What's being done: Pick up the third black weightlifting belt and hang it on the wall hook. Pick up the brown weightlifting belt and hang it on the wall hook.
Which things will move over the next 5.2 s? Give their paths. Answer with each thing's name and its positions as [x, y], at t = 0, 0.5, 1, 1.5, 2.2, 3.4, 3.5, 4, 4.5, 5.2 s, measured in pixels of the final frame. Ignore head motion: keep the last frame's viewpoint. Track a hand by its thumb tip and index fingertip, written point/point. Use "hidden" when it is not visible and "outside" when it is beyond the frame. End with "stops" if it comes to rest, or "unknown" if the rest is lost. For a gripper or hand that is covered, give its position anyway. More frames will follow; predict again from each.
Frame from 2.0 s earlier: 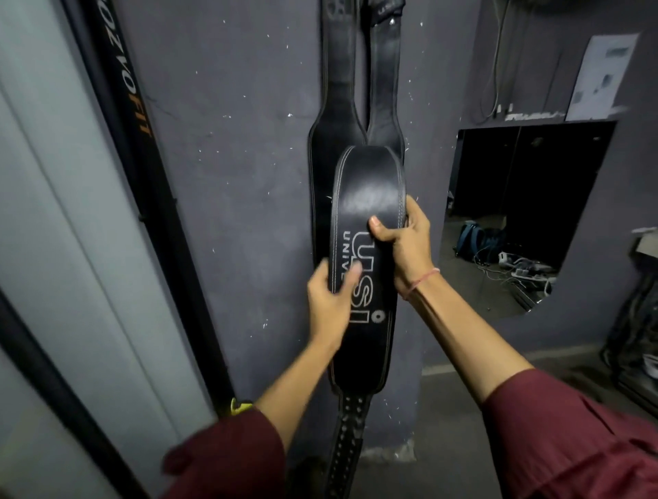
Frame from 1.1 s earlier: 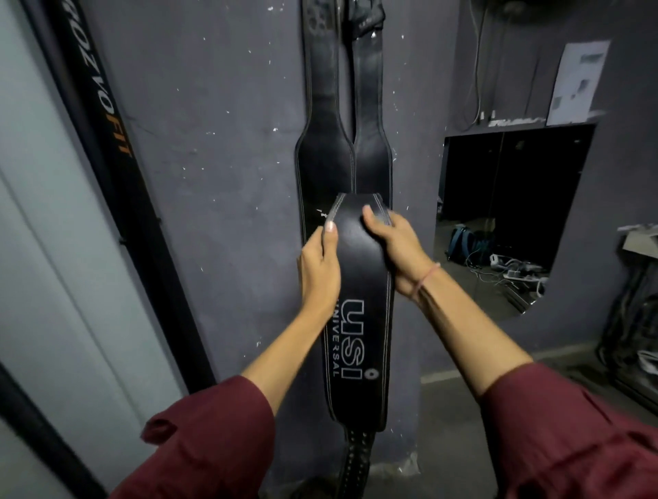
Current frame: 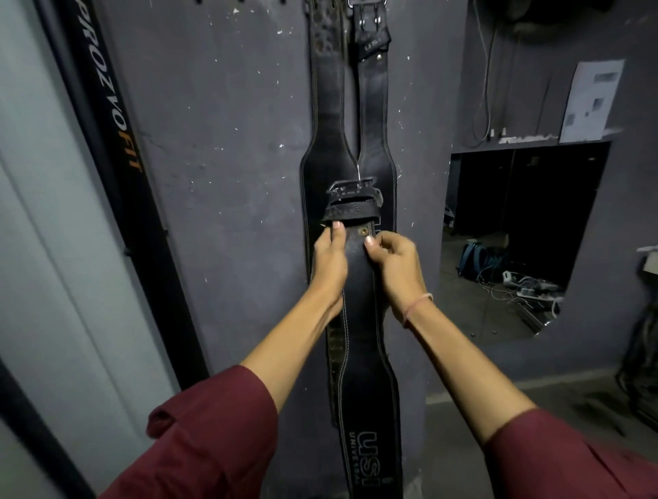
black leather USI weightlifting belt: [368, 386] [341, 377] [358, 357] [370, 359] [309, 326] [301, 147] [299, 145] [300, 152] [300, 202] [294, 258]
left hand: [337, 223]/[352, 225] [334, 223]/[343, 223] [355, 310]/[329, 297] [321, 187]/[342, 197] [272, 163]/[290, 172] outside outside outside/[268, 6] [276, 120]/[264, 106] [255, 385]/[262, 392]
right hand: [361, 235]/[367, 258] [352, 274]/[349, 266] [356, 189]/[351, 190] [360, 225]/[356, 217] [334, 174]/[316, 181] outside outside outside [295, 113]/[305, 98] [283, 377]/[280, 372]

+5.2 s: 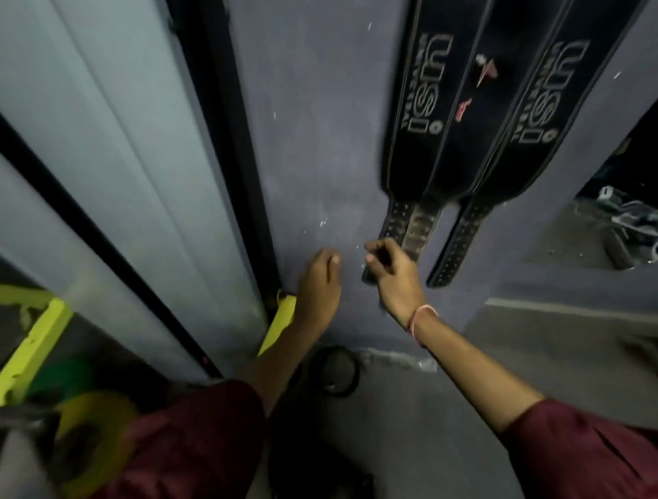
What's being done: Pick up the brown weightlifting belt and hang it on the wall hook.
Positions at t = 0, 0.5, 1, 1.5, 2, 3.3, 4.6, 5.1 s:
brown suede weightlifting belt: [335, 370] [335, 370] [337, 369] [343, 377] [376, 391] [464, 290] [479, 188] [493, 178]
left hand: [333, 257]/[338, 266] [319, 377]/[321, 375] [324, 389]/[324, 382] [333, 393]/[332, 382] [383, 389]/[379, 371] [505, 192]/[498, 189] outside [517, 118]/[521, 109]
right hand: [370, 257]/[366, 250] [349, 389]/[346, 387] [332, 392]/[333, 387] [339, 391]/[339, 390] [390, 372]/[386, 376] [524, 193]/[514, 185] [516, 168]/[511, 143] outside

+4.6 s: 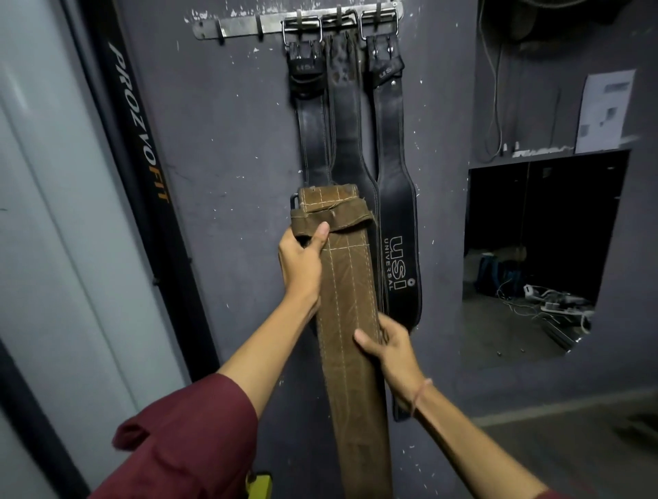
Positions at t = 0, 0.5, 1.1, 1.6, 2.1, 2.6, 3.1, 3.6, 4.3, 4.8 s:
brown suede weightlifting belt: [350, 340] [353, 333] [359, 351] [347, 363] [361, 351] [372, 346] [376, 344] [364, 347] [362, 351] [358, 348]
left hand: [326, 225]/[322, 223] [342, 305]/[346, 299] [334, 223]/[345, 233] [311, 238]/[324, 261] [375, 350]/[361, 331] [351, 251]/[357, 260] [363, 285]/[362, 241] [351, 251]/[340, 237] [347, 238]/[350, 231] [326, 255]/[352, 258]
right hand: [354, 328]/[350, 314] [350, 227]/[345, 226] [356, 228]/[354, 228] [352, 403]/[348, 380] [364, 240]/[363, 238] [376, 236]/[373, 235] [387, 239]/[381, 243] [370, 258]/[380, 241] [349, 222]/[349, 238] [358, 239]/[356, 245]

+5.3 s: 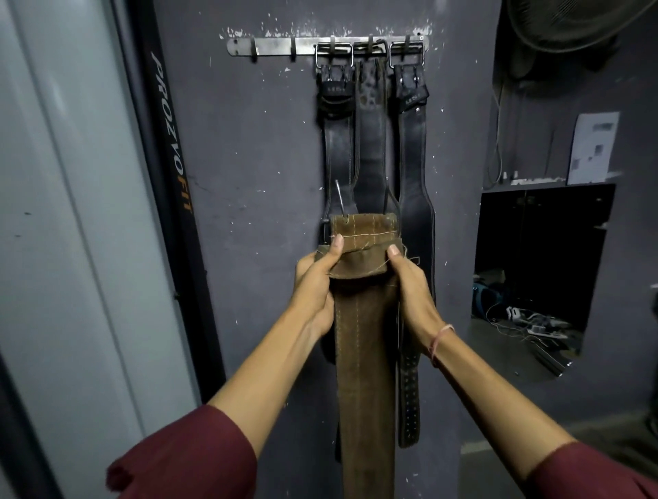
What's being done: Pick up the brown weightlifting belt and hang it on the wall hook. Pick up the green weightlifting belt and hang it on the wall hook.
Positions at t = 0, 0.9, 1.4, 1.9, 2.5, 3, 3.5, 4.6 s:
brown suede weightlifting belt: [366, 355] [334, 267] [320, 185] [298, 176] [311, 197] [308, 232] stops
left hand: [344, 241]/[352, 249] [289, 161]/[309, 176] [276, 50]/[291, 80] [270, 36]/[270, 51] [275, 74]/[284, 96] [275, 219]/[282, 217] outside outside
right hand: [384, 250]/[365, 254] [351, 160]/[337, 179] [340, 54]/[335, 73] [333, 39]/[322, 54] [324, 79]/[320, 82] [312, 215]/[314, 206] outside outside

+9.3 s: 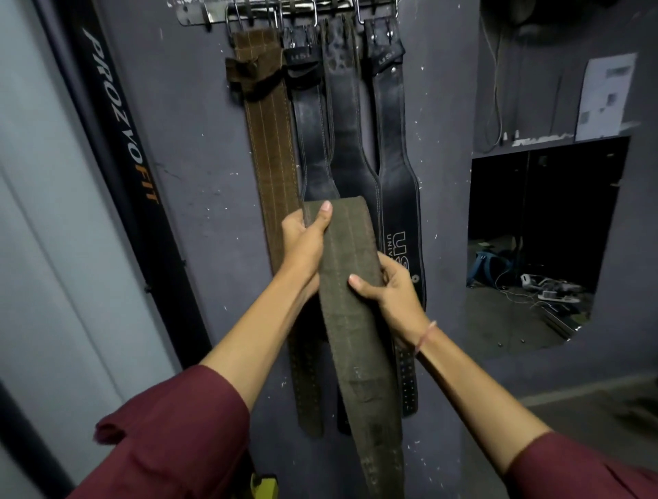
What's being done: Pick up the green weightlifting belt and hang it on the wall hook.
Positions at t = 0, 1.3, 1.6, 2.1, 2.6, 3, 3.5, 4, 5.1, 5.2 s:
olive green weightlifting belt: [359, 329] [355, 334] [356, 333] [363, 333] [377, 336] [359, 340] [355, 351] [350, 346] [257, 203] [250, 183]
left hand: [330, 207]/[333, 214] [336, 232]/[340, 223] [333, 237]/[335, 227] [280, 230]/[344, 245] [336, 215]/[342, 223] [329, 211]/[332, 218] [357, 280]/[312, 249] [290, 222]/[322, 231] [186, 86]/[212, 108] [176, 58]/[201, 77]
right hand: [350, 281]/[349, 263] [354, 325]/[354, 301] [354, 312]/[350, 302] [345, 250]/[344, 231] [363, 271]/[358, 261] [371, 389]/[366, 372] [353, 241]/[352, 236] [345, 251]/[343, 238] [259, 83]/[249, 99] [250, 52]/[240, 70]

